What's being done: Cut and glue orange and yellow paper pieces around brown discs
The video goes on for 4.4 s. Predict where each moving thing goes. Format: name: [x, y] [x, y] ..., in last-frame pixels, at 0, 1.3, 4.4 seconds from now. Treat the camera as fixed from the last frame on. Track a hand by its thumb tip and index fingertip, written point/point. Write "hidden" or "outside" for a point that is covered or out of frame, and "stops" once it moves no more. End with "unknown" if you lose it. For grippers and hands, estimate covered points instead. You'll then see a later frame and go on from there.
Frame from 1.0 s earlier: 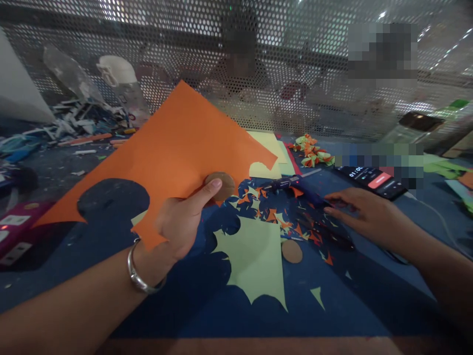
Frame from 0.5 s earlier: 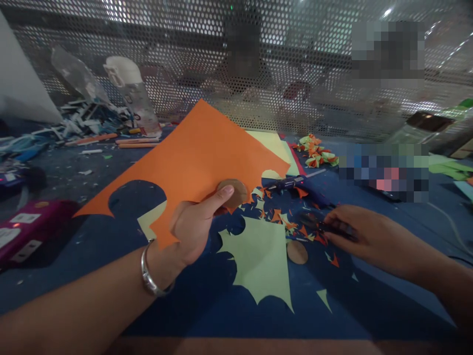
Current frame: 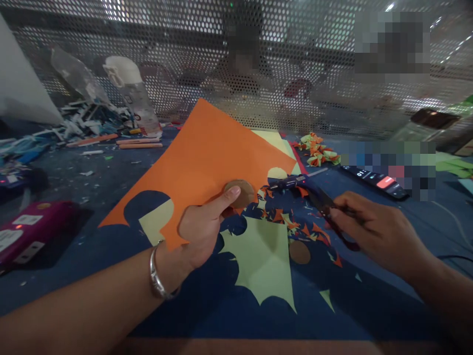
orange paper sheet: [207, 166] [228, 218] hidden
brown cardboard disc: [239, 194] [269, 217] hidden
dark thread snips: [331, 214] [295, 231] [298, 223]
left hand: [242, 184]/[239, 185] [261, 213]/[266, 210] unknown
right hand: [327, 209]/[333, 220] [286, 239]/[299, 251] [299, 222]/[309, 248]

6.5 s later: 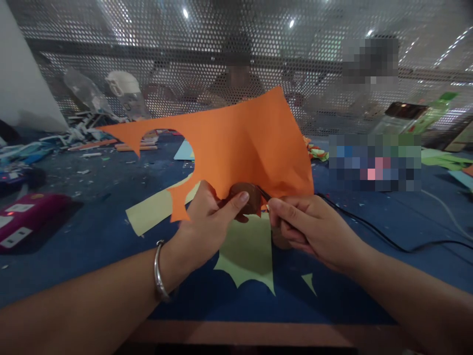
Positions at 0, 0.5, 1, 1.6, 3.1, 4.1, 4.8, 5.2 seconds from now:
orange paper sheet: [236, 148] [232, 146] [236, 152] [237, 153] [265, 148] [276, 153] [290, 152] [286, 151]
left hand: [256, 190]/[250, 204] [257, 188]/[253, 194] [262, 195]/[251, 202] [261, 195]/[246, 213] [258, 194]/[246, 203] [261, 197]/[252, 201] [261, 198]/[246, 198] [261, 200]/[246, 200]

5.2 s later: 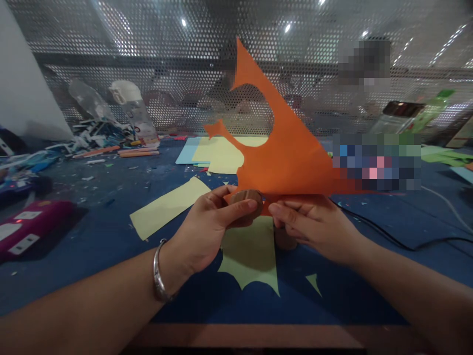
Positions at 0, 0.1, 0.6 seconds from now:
orange paper sheet: [285, 153] [287, 156] [300, 162]

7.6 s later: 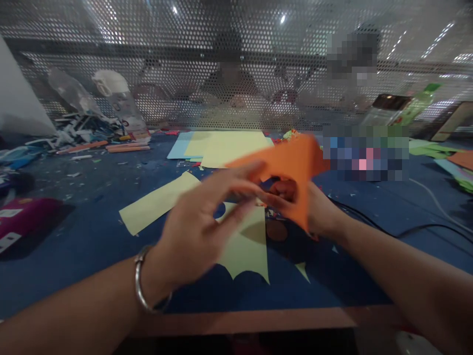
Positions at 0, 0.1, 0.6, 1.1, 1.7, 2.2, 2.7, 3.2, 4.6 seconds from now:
orange paper sheet: [288, 168] [235, 130] [223, 160] stops
brown cardboard disc: [242, 192] [205, 161] [225, 183] [241, 196] [245, 201] [246, 202] [244, 205] [233, 194] hidden
dark thread snips: hidden [269, 190] [273, 182] [266, 192] [265, 199] [266, 199] [273, 192] [276, 178] [269, 214]
scalloped pale yellow-green paper: [244, 247] [244, 247] [244, 247] [244, 247] [244, 247] [244, 247] [244, 247] [244, 247] [231, 177]
left hand: [253, 205]/[261, 199] [226, 172]/[227, 162] [240, 186]/[238, 184] [254, 202]/[250, 198] [258, 208]/[256, 206] [261, 208]/[255, 209] [251, 215]/[251, 196] [227, 207]/[232, 180] [224, 174]/[212, 165]

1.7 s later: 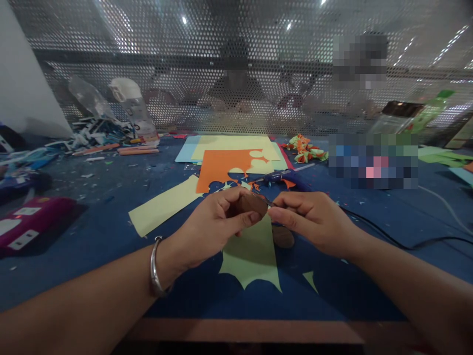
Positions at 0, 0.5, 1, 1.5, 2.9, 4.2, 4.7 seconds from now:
brown cardboard disc: [253, 206] [254, 207] [251, 210] [239, 198] hidden hidden hidden
dark thread snips: [272, 205] [274, 205] [281, 198] [284, 184] [276, 220] [284, 204] [272, 211]
scalloped pale yellow-green paper: [251, 252] [251, 252] [251, 252] [251, 252] [240, 183] [255, 203] [254, 211]
brown cardboard disc: [283, 238] [283, 238] [283, 238] [283, 238] [285, 242] [274, 222] [265, 219]
left hand: [266, 214]/[263, 212] [269, 215]/[263, 215] [258, 221]/[258, 202] [234, 212]/[238, 185] [232, 179]/[219, 170] [261, 208]/[268, 201] [273, 226]/[272, 210]
right hand: [267, 211]/[281, 227] [270, 210]/[285, 229] [273, 199]/[286, 219] [277, 189]/[285, 206] [276, 241]/[288, 233] [271, 226]/[280, 216] [262, 231]/[262, 216]

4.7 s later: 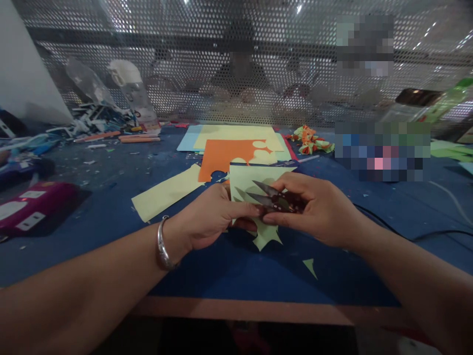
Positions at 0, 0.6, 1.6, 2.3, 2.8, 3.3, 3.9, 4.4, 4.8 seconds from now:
dark thread snips: [275, 199] [278, 195] [289, 174] [276, 183] [277, 179] [277, 179] [277, 178] [277, 183] [276, 183]
scalloped pale yellow-green paper: [257, 197] [251, 176] [241, 159] [242, 148] [242, 146] [245, 145] [245, 145] [249, 144] [251, 144]
brown cardboard disc: [268, 206] [256, 202] [252, 182] [254, 177] [257, 178] [259, 179] [260, 180] [255, 180] [254, 181]
left hand: [276, 213]/[275, 198] [264, 189]/[262, 189] [256, 182]/[259, 177] [259, 178]/[263, 166] [262, 182]/[273, 179] [261, 182]/[272, 169] [262, 183]/[271, 168] [260, 179]/[267, 171] [260, 177]/[268, 176]
right hand: [264, 218]/[265, 204] [262, 211]/[266, 193] [276, 186]/[280, 178] [272, 188]/[289, 211] [276, 183]/[299, 212] [276, 181]/[301, 211] [278, 182]/[301, 211] [275, 185]/[283, 212] [275, 185]/[285, 213]

